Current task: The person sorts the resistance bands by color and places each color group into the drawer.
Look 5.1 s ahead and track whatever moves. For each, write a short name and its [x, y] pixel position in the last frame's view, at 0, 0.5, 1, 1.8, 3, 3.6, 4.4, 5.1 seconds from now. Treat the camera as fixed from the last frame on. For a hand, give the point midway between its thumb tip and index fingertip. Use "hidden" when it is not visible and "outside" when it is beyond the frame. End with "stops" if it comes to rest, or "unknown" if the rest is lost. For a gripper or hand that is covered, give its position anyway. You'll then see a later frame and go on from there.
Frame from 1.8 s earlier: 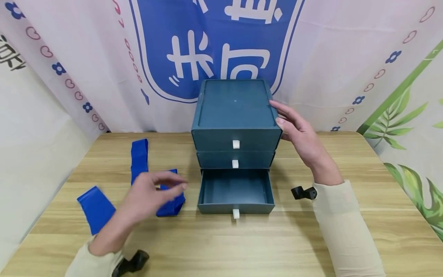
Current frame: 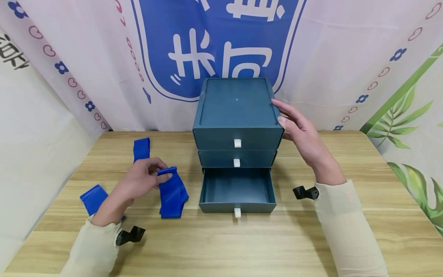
blue resistance band: [172, 192] [171, 183] [180, 163] [246, 176] [244, 191] [241, 191] [235, 191] [235, 191]
left hand: [164, 174] [163, 165] [168, 149] [235, 166] [222, 176] [218, 178] [205, 167] [130, 140]

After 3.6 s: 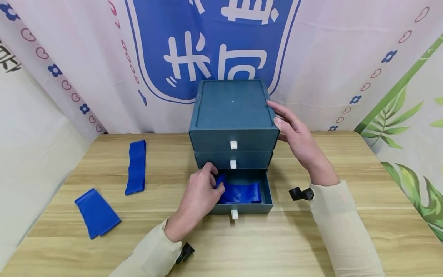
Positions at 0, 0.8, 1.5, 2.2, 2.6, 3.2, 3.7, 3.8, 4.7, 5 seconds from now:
blue resistance band: [136, 167] [136, 167] [136, 167] [137, 166] [137, 168] [138, 162] [144, 154] [145, 153] [154, 145] [169, 154]
left hand: [215, 179] [202, 169] [125, 142] [126, 142] [131, 148] [127, 138] [133, 130] [133, 129] [134, 125] [144, 132]

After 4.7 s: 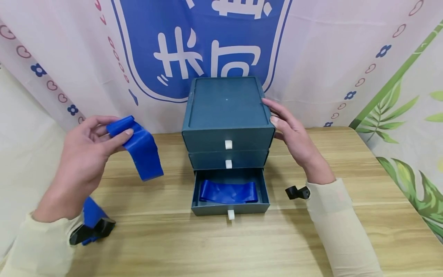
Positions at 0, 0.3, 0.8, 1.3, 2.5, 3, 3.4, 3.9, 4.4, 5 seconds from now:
blue resistance band: [142, 148] [158, 157] [171, 164] [183, 164] [237, 172] [246, 172] [239, 182] [233, 187] [231, 191] [236, 191]
left hand: [123, 126] [134, 133] [152, 140] [167, 140] [220, 161] [233, 164] [227, 175] [216, 179] [214, 182] [220, 186]

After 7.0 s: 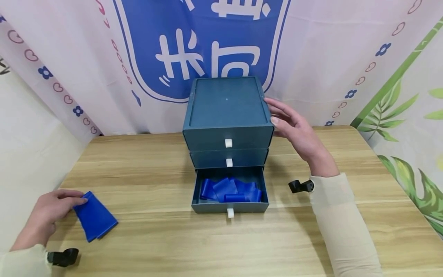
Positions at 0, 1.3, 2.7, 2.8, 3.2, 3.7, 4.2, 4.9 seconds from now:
blue resistance band: [95, 216] [96, 215] [162, 178] [173, 174] [204, 165] [222, 168] [232, 173] [254, 180]
left hand: [77, 196] [78, 193] [143, 158] [156, 155] [188, 148] [211, 151] [222, 163] [246, 166]

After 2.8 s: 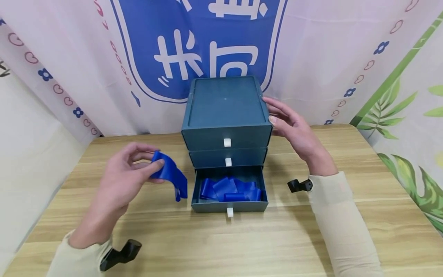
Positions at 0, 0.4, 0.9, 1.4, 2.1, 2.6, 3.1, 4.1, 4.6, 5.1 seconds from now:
teal drawer with white pull tab: [230, 190] [230, 190] [230, 190] [230, 190] [230, 190] [230, 190] [230, 190] [230, 190] [230, 190] [230, 176]
blue resistance band: [172, 174] [202, 165] [220, 168] [230, 173] [253, 179] [249, 183] [238, 186] [233, 186] [233, 186] hidden
left hand: [155, 155] [186, 148] [209, 151] [221, 162] [245, 165] [234, 172] [215, 177] [224, 220] [226, 216] [227, 193]

